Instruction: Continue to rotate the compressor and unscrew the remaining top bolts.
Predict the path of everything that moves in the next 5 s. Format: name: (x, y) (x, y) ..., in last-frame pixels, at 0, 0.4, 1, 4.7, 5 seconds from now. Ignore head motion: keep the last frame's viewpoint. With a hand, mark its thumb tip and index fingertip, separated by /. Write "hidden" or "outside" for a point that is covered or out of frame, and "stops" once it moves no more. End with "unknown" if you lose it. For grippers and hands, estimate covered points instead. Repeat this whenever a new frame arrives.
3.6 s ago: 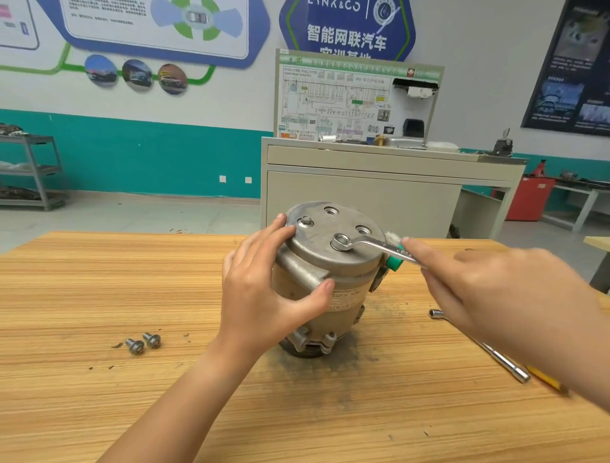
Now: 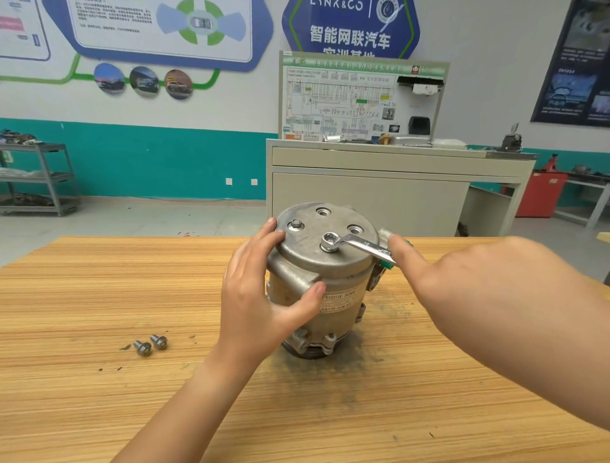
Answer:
offset ring wrench: hidden hidden (411, 263) (393, 265) (400, 245)
left hand: (320, 279)/(287, 232) (331, 282)/(290, 234) (343, 283)/(305, 235) (316, 288)/(283, 252) (293, 272)/(280, 232)

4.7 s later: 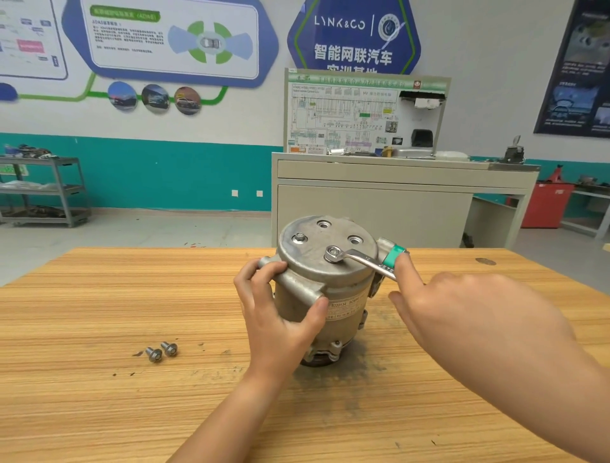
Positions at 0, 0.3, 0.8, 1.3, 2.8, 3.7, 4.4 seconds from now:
offset ring wrench: (393, 275) (399, 256) (340, 209) (405, 149) (402, 269) (396, 269) (362, 217)
left hand: (320, 297)/(289, 262) (298, 282)/(287, 244) (289, 277)/(284, 242) (311, 286)/(293, 246) (327, 295)/(300, 258) (307, 289)/(292, 254) (278, 276)/(278, 238)
right hand: (409, 299)/(393, 249) (404, 261)/(418, 266) (340, 203)/(330, 183) (389, 157)/(389, 158) (433, 344)/(404, 274) (393, 304)/(406, 269) (355, 217)/(343, 186)

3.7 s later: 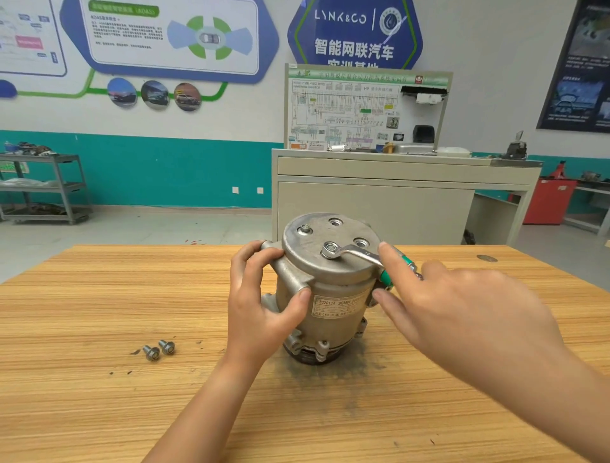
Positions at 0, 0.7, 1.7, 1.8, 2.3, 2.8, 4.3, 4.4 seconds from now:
offset ring wrench: (396, 267) (361, 214) (390, 141) (388, 163) (409, 260) (391, 264) (327, 196) (363, 156)
left hand: (304, 287)/(289, 252) (275, 275)/(275, 236) (286, 272)/(281, 237) (287, 272)/(281, 238) (300, 280)/(283, 246) (318, 294)/(286, 257) (293, 283)/(273, 247) (293, 283)/(275, 247)
right hand: (392, 303)/(406, 267) (353, 214)/(341, 182) (374, 155)/(374, 165) (379, 180)/(376, 187) (405, 264)/(371, 226) (418, 275)/(366, 224) (321, 187)/(306, 167) (343, 155)/(339, 145)

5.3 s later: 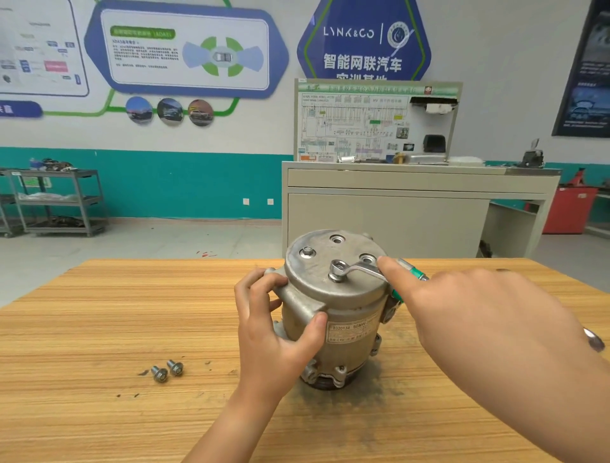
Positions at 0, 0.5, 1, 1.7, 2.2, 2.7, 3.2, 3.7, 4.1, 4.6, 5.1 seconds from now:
offset ring wrench: (400, 284) (405, 292) (410, 300) (364, 229) (408, 153) (436, 312) (419, 297) (436, 319) (406, 247) (329, 223) (343, 210)
left hand: (320, 314)/(292, 277) (315, 313)/(287, 277) (334, 321)/(297, 282) (311, 308)/(290, 267) (311, 313)/(286, 274) (325, 320)/(292, 278) (327, 320)/(294, 279) (334, 323)/(299, 280) (318, 312)/(293, 271) (315, 312)/(293, 271) (321, 315)/(295, 272)

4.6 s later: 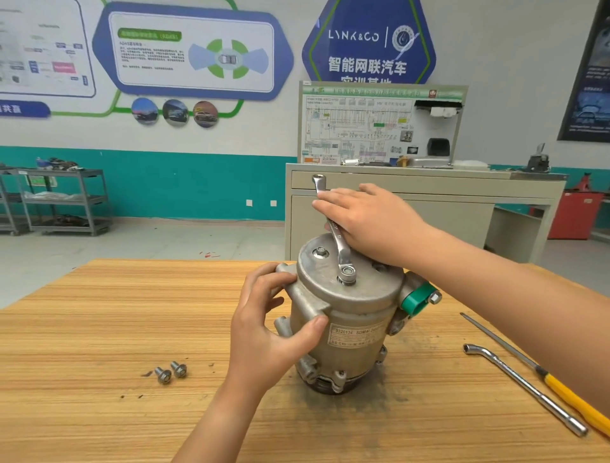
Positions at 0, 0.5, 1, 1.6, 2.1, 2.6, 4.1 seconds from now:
offset ring wrench: (335, 227) (350, 215) (404, 248) (416, 289) (423, 302) (432, 262) (343, 229)
left hand: (321, 317)/(300, 275) (327, 320)/(302, 276) (333, 324)/(303, 283) (334, 325)/(307, 284) (332, 326)/(303, 279) (329, 320)/(307, 272) (316, 318)/(301, 272)
right hand: (325, 213)/(306, 191) (341, 208)/(341, 199) (393, 255)/(372, 212) (427, 288)/(392, 235) (427, 326)/(415, 280) (434, 284)/(409, 235) (338, 216)/(322, 195)

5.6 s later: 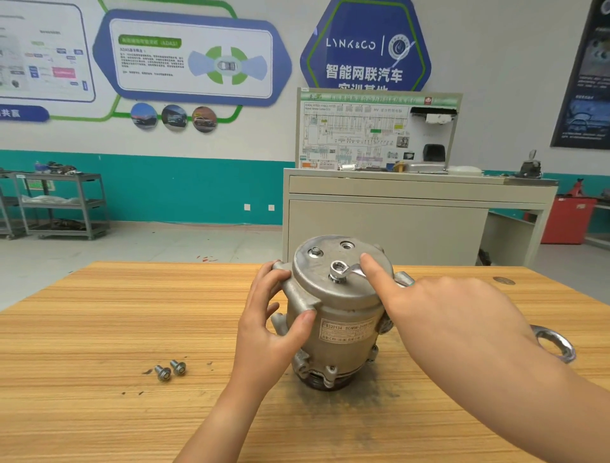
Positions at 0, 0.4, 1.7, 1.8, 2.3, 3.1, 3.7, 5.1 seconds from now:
offset ring wrench: (405, 296) (410, 295) (406, 262) (399, 252) (343, 233) (411, 282) (401, 286) (410, 272)
right hand: (379, 270)/(364, 280) (371, 274)/(372, 308) (406, 269)/(396, 243) (402, 255)/(392, 230) (344, 220)/(322, 202) (421, 301)/(400, 270) (423, 298)/(383, 249) (394, 284)/(406, 281)

